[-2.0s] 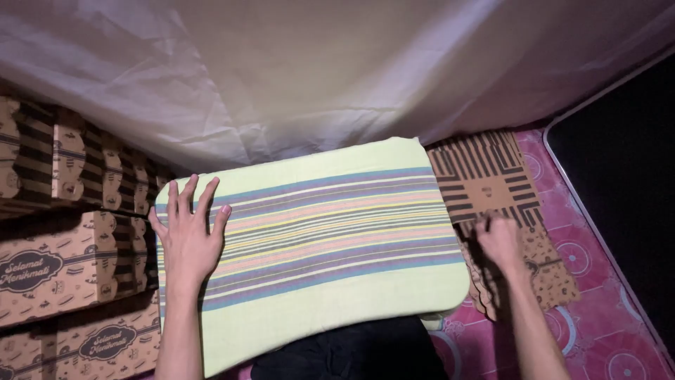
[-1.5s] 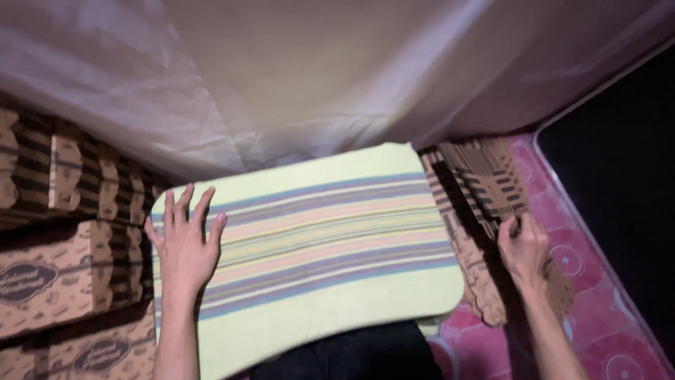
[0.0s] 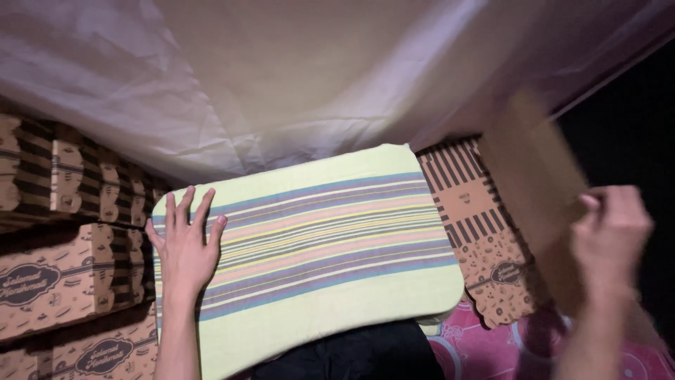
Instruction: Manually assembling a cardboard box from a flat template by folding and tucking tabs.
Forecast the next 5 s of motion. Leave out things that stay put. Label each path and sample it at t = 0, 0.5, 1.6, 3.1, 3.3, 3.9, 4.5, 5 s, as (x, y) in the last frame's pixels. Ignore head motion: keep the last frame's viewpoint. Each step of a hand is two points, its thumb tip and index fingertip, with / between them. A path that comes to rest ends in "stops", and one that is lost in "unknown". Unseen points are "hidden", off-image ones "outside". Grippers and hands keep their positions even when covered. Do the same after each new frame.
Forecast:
brown cardboard box template: (554, 216) (501, 180) (311, 285) (310, 283) (313, 280) (313, 276) (310, 271) (311, 270)
left hand: (224, 217)/(210, 194) (228, 212)/(219, 189) (227, 258)/(201, 207) (291, 215)/(267, 180) (288, 219)/(275, 185) (301, 212)/(274, 180) stops
right hand: (595, 210)/(592, 197) (618, 194)/(621, 179) (359, 192)/(370, 170) (292, 206)/(309, 151) (280, 214)/(293, 163) (305, 215)/(290, 176) (305, 217)/(291, 176) (306, 216)/(297, 173)

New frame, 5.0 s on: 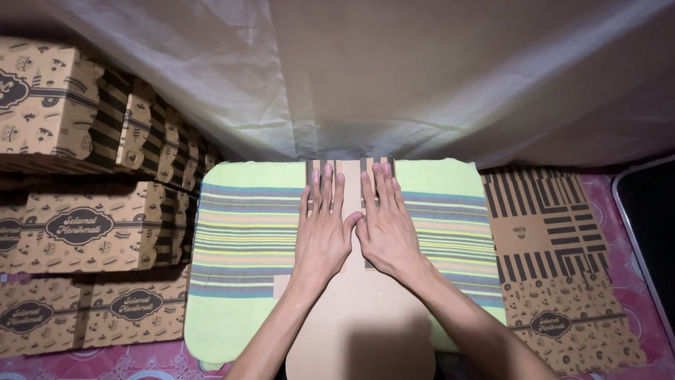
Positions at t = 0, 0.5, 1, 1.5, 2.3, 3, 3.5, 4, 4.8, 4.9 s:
brown cardboard box template: (355, 274) (355, 275) (356, 276) (357, 276) (359, 281) (362, 280) (362, 284) (361, 283) (367, 263) (368, 261)
left hand: (362, 213)/(340, 174) (361, 212)/(334, 172) (364, 212)/(331, 172) (362, 209)/(334, 171) (294, 208)/(297, 153) (297, 210)/(325, 178) (312, 185)/(318, 164) (320, 213)/(322, 171) (326, 178)/(334, 149) (330, 179)/(336, 152)
right hand: (362, 219)/(363, 173) (360, 220)/(363, 174) (360, 221)/(364, 173) (360, 217)/(369, 170) (420, 200)/(414, 151) (411, 181)/(405, 171) (401, 207)/(406, 169) (414, 196)/(405, 178) (418, 170)/(417, 157) (416, 169)/(418, 161)

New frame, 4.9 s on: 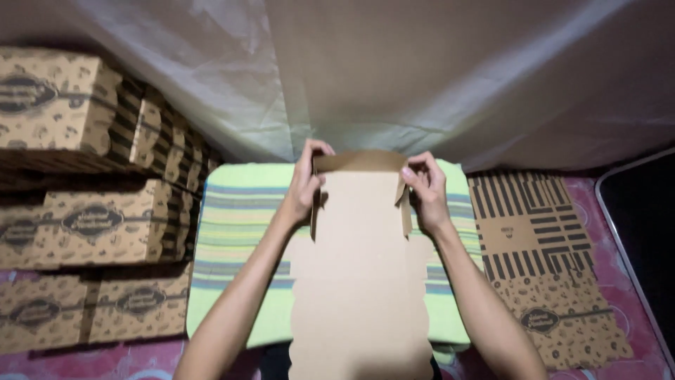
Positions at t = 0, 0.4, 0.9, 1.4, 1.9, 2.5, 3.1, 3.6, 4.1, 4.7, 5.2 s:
left hand: (324, 179)/(330, 154) (326, 180)/(330, 157) (322, 185)/(330, 158) (332, 167)/(332, 173) (363, 181)/(368, 155) (412, 205)/(411, 164) (412, 203)/(411, 163) (414, 204)/(412, 163) (417, 201)/(407, 177) (411, 202)/(408, 171) (409, 201)/(408, 176)
right hand: (404, 170)/(406, 164) (405, 173)/(397, 159) (407, 173)/(391, 149) (403, 179)/(390, 174) (399, 177)/(388, 168) (411, 175)/(398, 163) (425, 182)/(416, 168) (425, 182)/(422, 167) (411, 179)/(417, 167) (408, 186)/(409, 172) (408, 188)/(411, 173)

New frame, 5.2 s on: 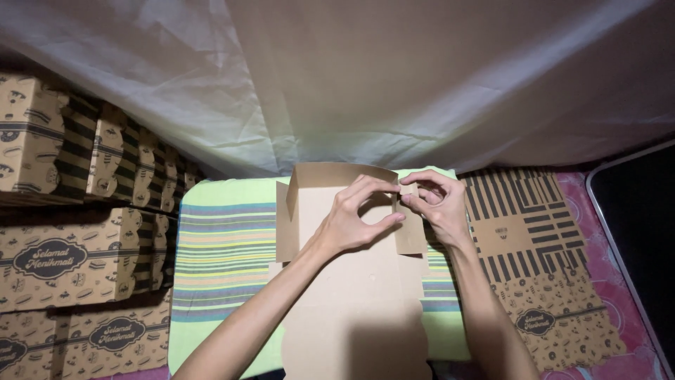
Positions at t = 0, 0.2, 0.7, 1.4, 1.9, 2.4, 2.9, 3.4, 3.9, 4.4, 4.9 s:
left hand: (403, 218)/(401, 190) (401, 216)/(400, 190) (403, 215)/(401, 189) (403, 218)/(401, 189) (404, 216)/(404, 196) (397, 206)/(393, 207) (397, 201)/(404, 189) (388, 191)/(395, 165) (398, 189)/(405, 169) (406, 195)/(403, 183) (405, 197)/(404, 191)

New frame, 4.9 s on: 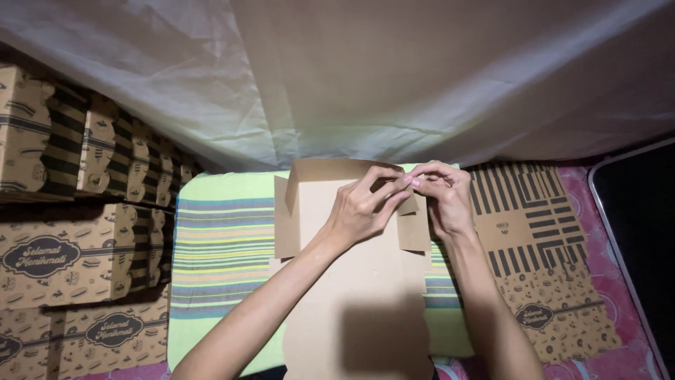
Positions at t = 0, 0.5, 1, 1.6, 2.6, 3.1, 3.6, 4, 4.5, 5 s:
left hand: (408, 192)/(407, 185) (411, 193)/(405, 189) (402, 185)/(411, 175) (406, 189)/(408, 176) (400, 183)/(402, 189) (396, 187)/(400, 193) (393, 189)/(391, 193) (391, 185)/(392, 193) (397, 183)/(395, 195) (392, 178)/(392, 191)
right hand: (407, 184)/(410, 173) (408, 181)/(409, 172) (406, 178)/(408, 167) (402, 179)/(407, 168) (406, 182)/(416, 185) (403, 188)/(414, 199) (408, 182)/(419, 188) (405, 181)/(405, 174) (404, 184)/(409, 169) (409, 181)/(401, 166)

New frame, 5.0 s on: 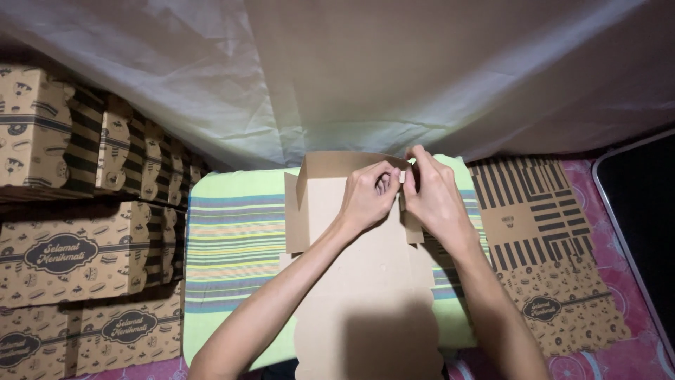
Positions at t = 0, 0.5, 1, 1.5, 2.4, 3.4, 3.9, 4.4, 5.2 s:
brown cardboard box template: (361, 260) (360, 259) (361, 259) (361, 262) (359, 271) stops
left hand: (395, 171)/(395, 184) (396, 170)/(396, 182) (393, 170)/(392, 183) (398, 181)/(389, 191) (300, 195)/(296, 171) (290, 191)/(294, 174) (289, 192)/(291, 167) (289, 193)/(274, 163) (300, 189)/(291, 164)
right hand: (411, 173)/(404, 159) (412, 187)/(401, 169) (414, 185)/(401, 167) (406, 180)/(403, 173) (374, 185)/(363, 161) (311, 216)/(300, 191) (306, 221)/(298, 194) (307, 216)/(296, 193) (306, 218)/(306, 183)

